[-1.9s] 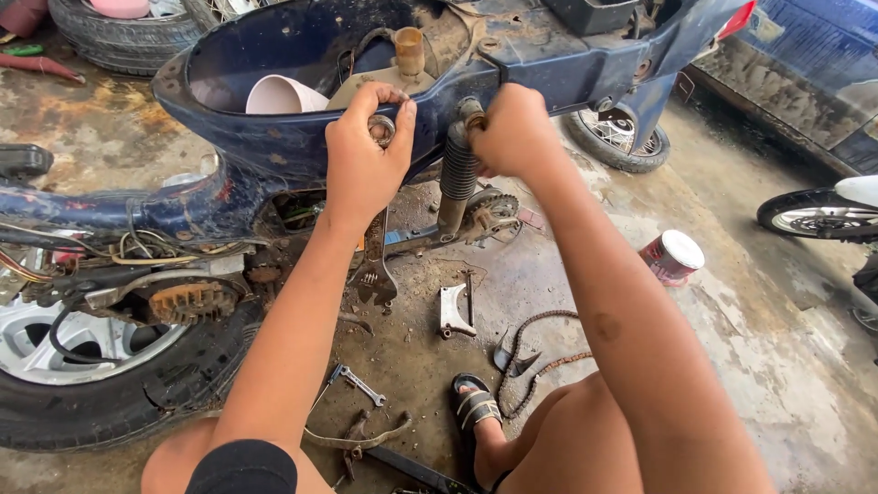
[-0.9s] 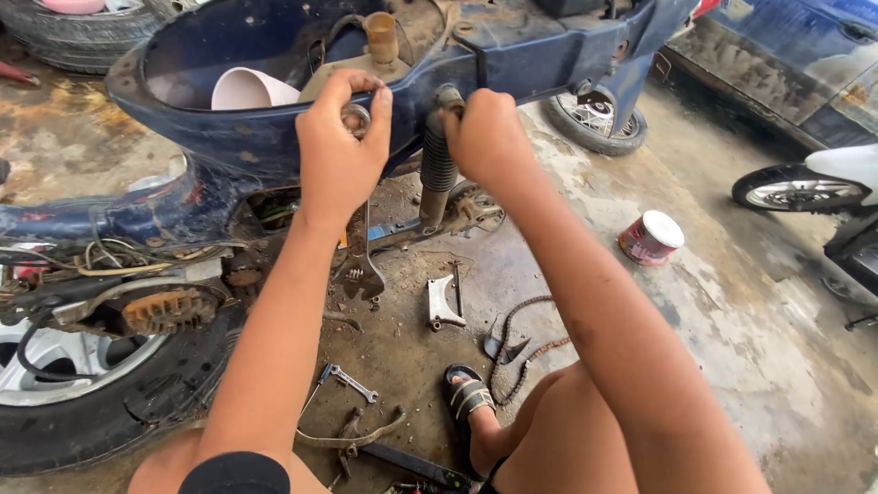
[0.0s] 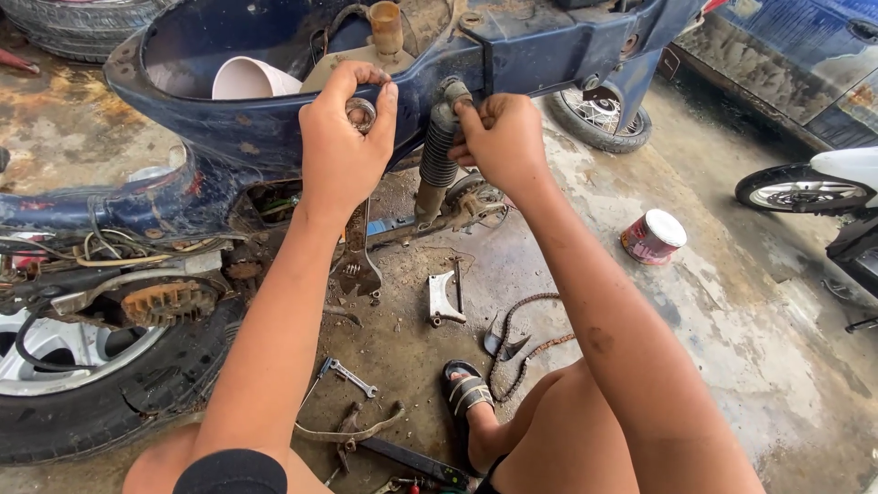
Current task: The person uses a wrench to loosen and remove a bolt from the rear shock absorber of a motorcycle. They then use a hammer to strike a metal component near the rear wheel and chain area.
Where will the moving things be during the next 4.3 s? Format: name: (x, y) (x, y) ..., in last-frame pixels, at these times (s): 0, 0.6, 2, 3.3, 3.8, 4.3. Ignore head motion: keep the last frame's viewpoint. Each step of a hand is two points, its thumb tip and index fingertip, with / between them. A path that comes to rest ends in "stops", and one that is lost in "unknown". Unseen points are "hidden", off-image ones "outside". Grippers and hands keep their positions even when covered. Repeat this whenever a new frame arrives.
adjustable wrench: (358, 233) (355, 236) (360, 371) (350, 361) stops
shock absorber: (436, 158) (431, 157) (417, 354) (398, 344) stops
rusty bolt with washer: (461, 103) (455, 106) (435, 332) (466, 282) (456, 289) (431, 324)
left hand: (390, 86)/(387, 88) (389, 92)/(387, 96) (423, 315)/(419, 315) (386, 305)/(388, 307) (385, 308)/(384, 312) (385, 305)/(380, 319)
right hand: (455, 106)/(469, 131) (442, 105)/(464, 115) (422, 339)/(433, 325) (463, 293)/(467, 275) (455, 301)/(460, 281) (424, 331)/(428, 319)

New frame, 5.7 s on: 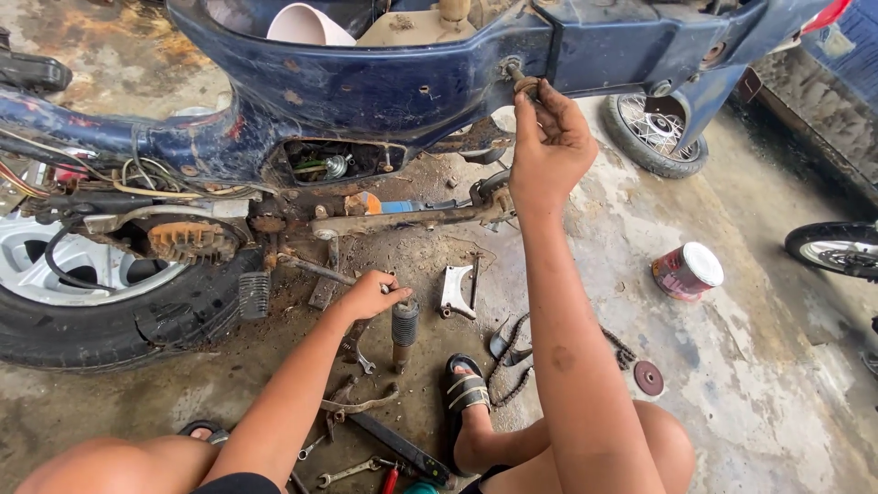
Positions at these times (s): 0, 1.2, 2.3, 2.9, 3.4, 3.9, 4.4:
right hand: (520, 96)/(535, 84) (518, 82)/(533, 127) (516, 87)/(527, 132) (499, 98)/(512, 77) (508, 102)/(535, 79) (515, 95)/(533, 108) (543, 90)/(514, 127)

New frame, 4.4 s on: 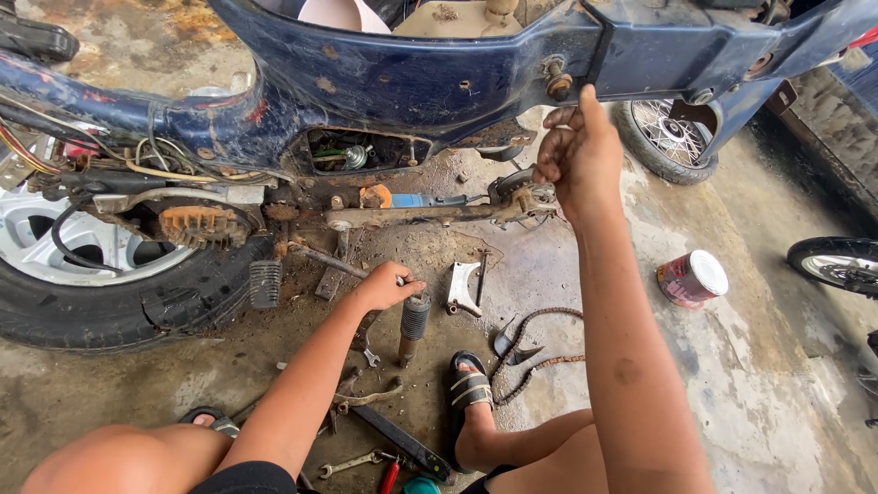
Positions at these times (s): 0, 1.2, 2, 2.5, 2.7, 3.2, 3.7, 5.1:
adjustable wrench: (365, 325) (348, 327) (254, 357) (263, 357) (268, 355) (281, 359) (312, 353) (528, 259)
shock absorber: (413, 325) (375, 330) (391, 394) stops
sprocket and hub assembly: (523, 192) (523, 192) (523, 192) (523, 192) (523, 192) (523, 192) (523, 192) (552, 185)
left hand: (424, 287)/(408, 296) (352, 278)/(352, 272) (206, 309)/(213, 315) (231, 297)/(237, 306) (241, 295)/(250, 304) (262, 312)/(271, 319) (307, 316)/(308, 318) (525, 215)/(509, 204)
right hand: (583, 90)/(548, 126) (368, 347)/(386, 315) (410, 154)/(419, 172) (424, 152)/(412, 173) (415, 189)/(388, 209) (368, 264)/(387, 260) (437, 209)/(441, 223) (557, 170)/(532, 178)

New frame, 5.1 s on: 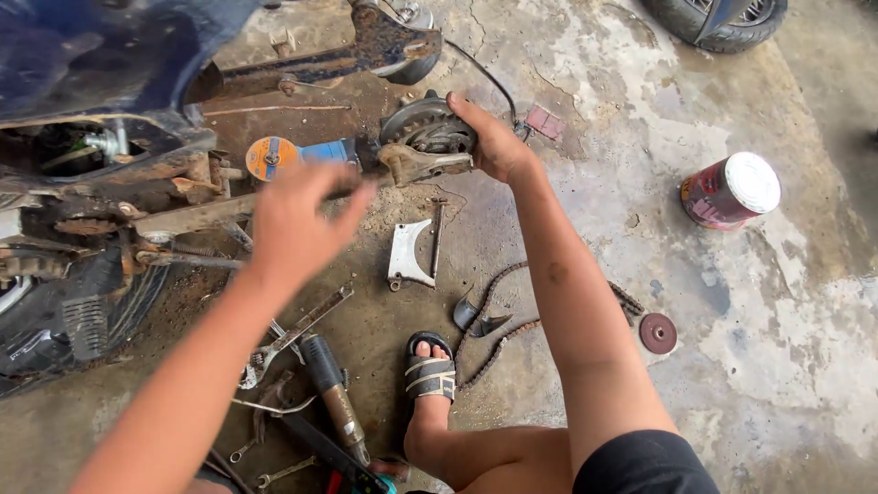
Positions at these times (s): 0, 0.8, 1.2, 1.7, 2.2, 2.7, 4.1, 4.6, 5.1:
black-handled claw hammer: (318, 442) (318, 442) (318, 442) (318, 442) (318, 442) (318, 442) (318, 442) (351, 444) (373, 444)
left hand: (378, 194)/(359, 177) (424, 105)/(420, 107) (439, 113)/(432, 102) (451, 116)/(442, 106) (451, 110)/(428, 112) (445, 129)/(423, 109) unknown
right hand: (450, 97)/(431, 112) (453, 101)/(444, 99) (466, 111)/(456, 110) (474, 119)/(472, 123) (469, 106)/(449, 108) (471, 113)/(452, 118) (424, 364)/(440, 345) (309, 437)/(329, 403) (305, 450)/(320, 441)

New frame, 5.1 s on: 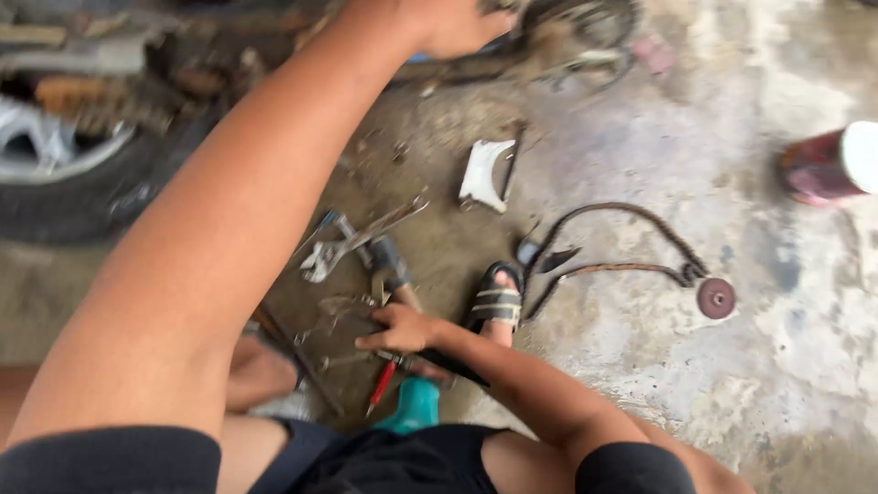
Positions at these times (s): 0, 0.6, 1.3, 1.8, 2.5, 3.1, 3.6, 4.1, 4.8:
sprocket and hub assembly: (583, 27) (586, 28) (587, 19) (577, 15) (579, 22) (592, 8) (578, 26) (602, 38) (598, 37)
black-handled claw hammer: (428, 351) (644, 172) (611, 131) (556, 132) (648, 126) (597, 168) (622, 136) (730, 116) (693, 102)
left hand: (512, 23)/outside (602, 28)/outside (594, 23)/outside (586, 15)/outside (588, 20)/outside (594, 15)/outside (590, 27)/outside (620, 58)/outside (621, 40)/outside
right hand: (363, 344)/(374, 340) (550, 170)/(508, 183) (530, 153)/(514, 156) (495, 167)/(495, 160) (538, 152)/(519, 171) (510, 176)/(521, 167) (524, 161)/(518, 164) (556, 148)/(546, 157) (552, 123)/(546, 131)

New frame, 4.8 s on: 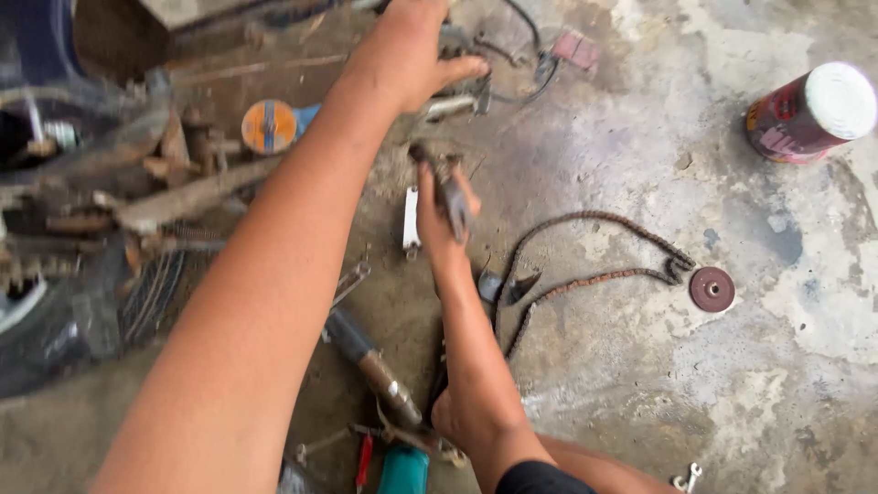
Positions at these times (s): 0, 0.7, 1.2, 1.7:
black-handled claw hammer: (443, 196) (463, 196) (486, 220) (462, 198)
right hand: (437, 170)/(435, 179) (452, 162)/(447, 170) (482, 204)/(476, 209) (467, 183)/(453, 209)

